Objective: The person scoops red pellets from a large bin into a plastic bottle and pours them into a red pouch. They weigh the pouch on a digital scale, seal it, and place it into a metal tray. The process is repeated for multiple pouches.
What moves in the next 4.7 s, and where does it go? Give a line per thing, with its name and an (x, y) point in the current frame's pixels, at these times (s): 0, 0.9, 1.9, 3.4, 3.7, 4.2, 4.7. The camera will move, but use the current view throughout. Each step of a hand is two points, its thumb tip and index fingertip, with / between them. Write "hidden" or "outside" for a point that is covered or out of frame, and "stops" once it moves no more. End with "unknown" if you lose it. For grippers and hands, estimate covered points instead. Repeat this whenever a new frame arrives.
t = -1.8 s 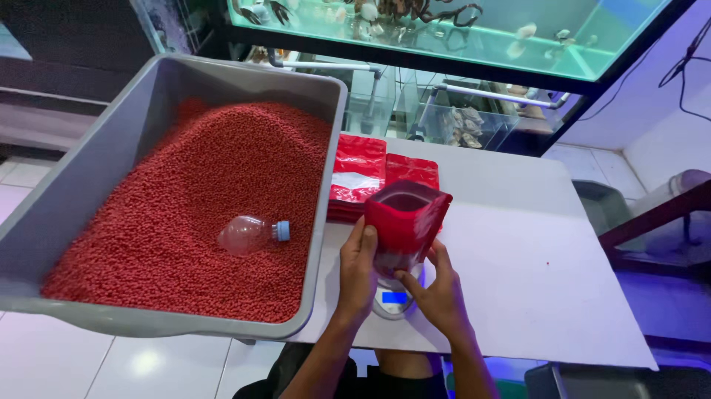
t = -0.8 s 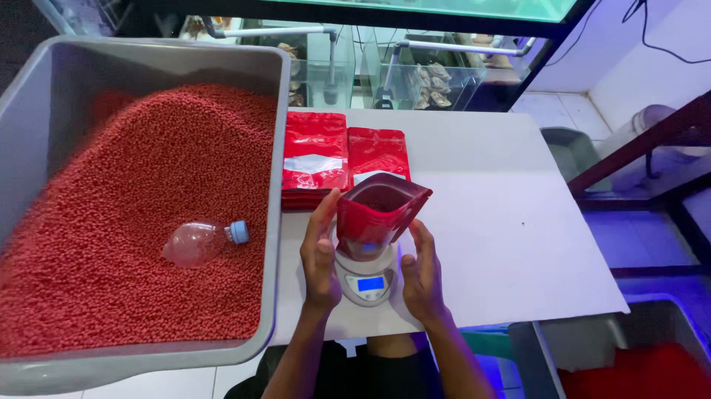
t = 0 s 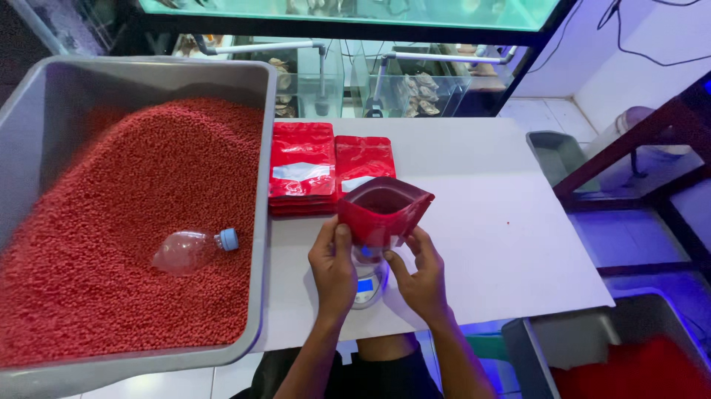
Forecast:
red pouch with pellets: (381, 218) (446, 272) (445, 281) stops
left hand: (343, 226)/(355, 212) (419, 249)/(433, 247) (458, 272)/(461, 263) (436, 265)/(437, 261) (433, 265)/(436, 259) (454, 268)/(451, 261) (437, 263)/(435, 258)
right hand: (381, 252)/(399, 219) (468, 269)/(467, 254) (460, 271)/(467, 265) (477, 273)/(487, 270) (481, 273)/(489, 270) (456, 272)/(464, 264) (477, 272)/(481, 265)

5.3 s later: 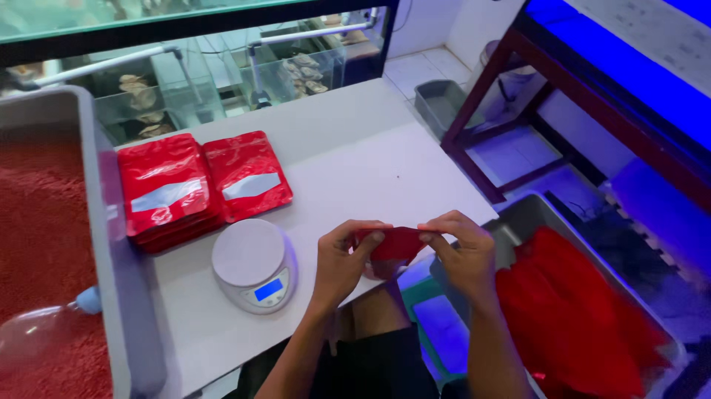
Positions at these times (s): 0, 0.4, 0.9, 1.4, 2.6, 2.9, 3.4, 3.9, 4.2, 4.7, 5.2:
red pouch with pellets: (393, 248) (489, 265) (531, 291) (550, 269) (549, 227) (537, 232) (533, 232) (539, 225) stops
left hand: (385, 234)/(385, 224) (483, 247)/(485, 236) (529, 272)/(529, 263) (553, 252)/(553, 238) (546, 216)/(549, 201) (538, 231)/(527, 202) (530, 239)/(513, 233) (534, 232)/(520, 226) (537, 222)/(530, 215) (551, 229)/(558, 196) (405, 220)/(402, 198)
right hand: (418, 234)/(422, 227) (515, 257)/(518, 252) (568, 291)/(574, 288) (582, 276)/(586, 270) (565, 234)/(564, 230) (552, 240)/(550, 237) (551, 243)/(548, 238) (541, 242)/(556, 222) (544, 239)/(562, 218) (542, 256)/(574, 219) (424, 246)/(438, 193)

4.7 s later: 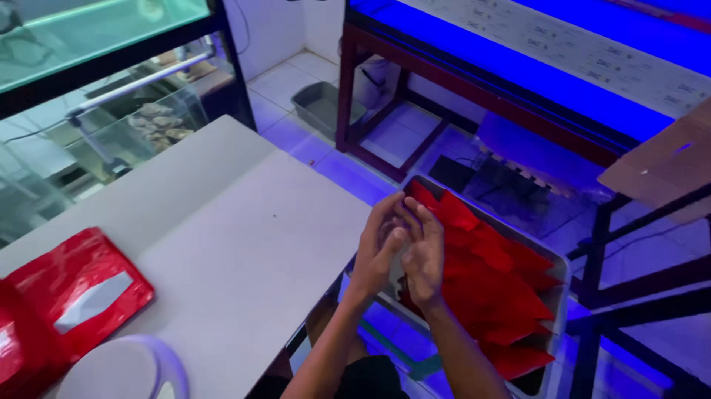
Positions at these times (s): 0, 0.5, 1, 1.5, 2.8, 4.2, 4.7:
red pouch with clear window: (83, 290) (83, 290) (83, 290) (74, 295) (22, 383) outside outside
left hand: (401, 228)/(400, 192) (247, 287)/(242, 261) (91, 386)/(80, 359) outside outside outside outside/(29, 396)
right hand: (403, 256)/(421, 207) (278, 305)/(277, 241) (148, 325)/(116, 294) (124, 332)/(86, 319) outside outside (119, 373)/(108, 377)

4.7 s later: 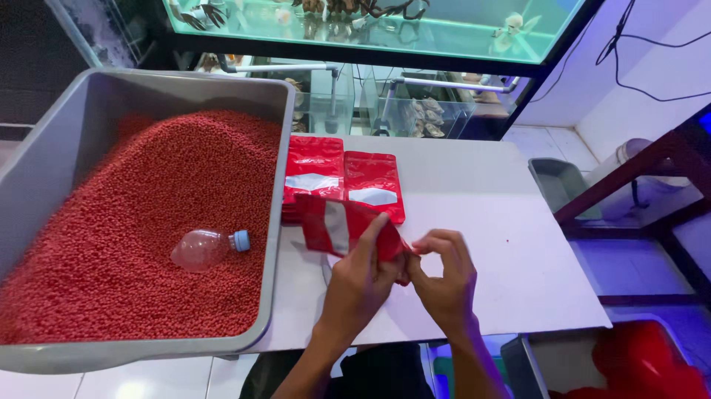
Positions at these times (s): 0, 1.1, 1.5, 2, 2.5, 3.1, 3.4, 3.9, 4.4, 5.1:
red pouch with clear window: (350, 229) (391, 221) (394, 226) (413, 226) (409, 224) (409, 241) (408, 228) (396, 215) (223, 250) (49, 224)
left hand: (387, 259)/(383, 219) (344, 205)/(326, 179) (346, 207)/(345, 201) (341, 210)/(349, 209) (341, 214)/(345, 214) (337, 213)/(342, 223) (334, 214)/(335, 212) (389, 260)/(359, 207) (294, 266)/(270, 179) (124, 237)/(27, 188)
right hand: (412, 248)/(417, 245) (432, 295)/(423, 245) (428, 285)/(421, 238) (456, 262)/(457, 235) (451, 264)/(447, 248) (433, 269)/(439, 263) (445, 271)/(452, 246) (450, 245)/(445, 229) (311, 253)/(310, 242) (193, 230)/(186, 213)

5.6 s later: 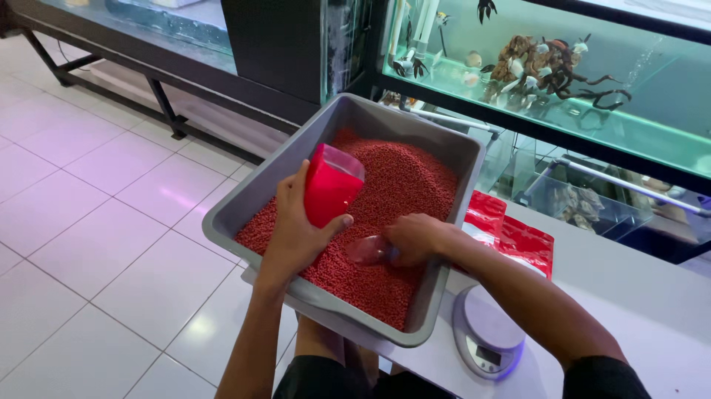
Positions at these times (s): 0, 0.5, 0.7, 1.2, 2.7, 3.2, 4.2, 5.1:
red pouch with clear window: (331, 186) (332, 187) (332, 188) (334, 190) (347, 208) (345, 204) stops
clear plastic bottle scoop with blue cap: (371, 250) (376, 262) (371, 273) (383, 259) (407, 165) (385, 259) (403, 157) (405, 224)
left hand: (357, 221)/(307, 164) (357, 222)/(309, 164) (357, 221)/(310, 164) (356, 227)/(312, 166) (362, 241)/(332, 174) stops
right hand: (395, 266)/(397, 250) (403, 268)/(384, 263) (389, 284)/(377, 266) (408, 258)/(403, 246) (443, 176)/(416, 147) (397, 275)/(397, 267) (428, 170)/(410, 147) (417, 236)/(409, 212)

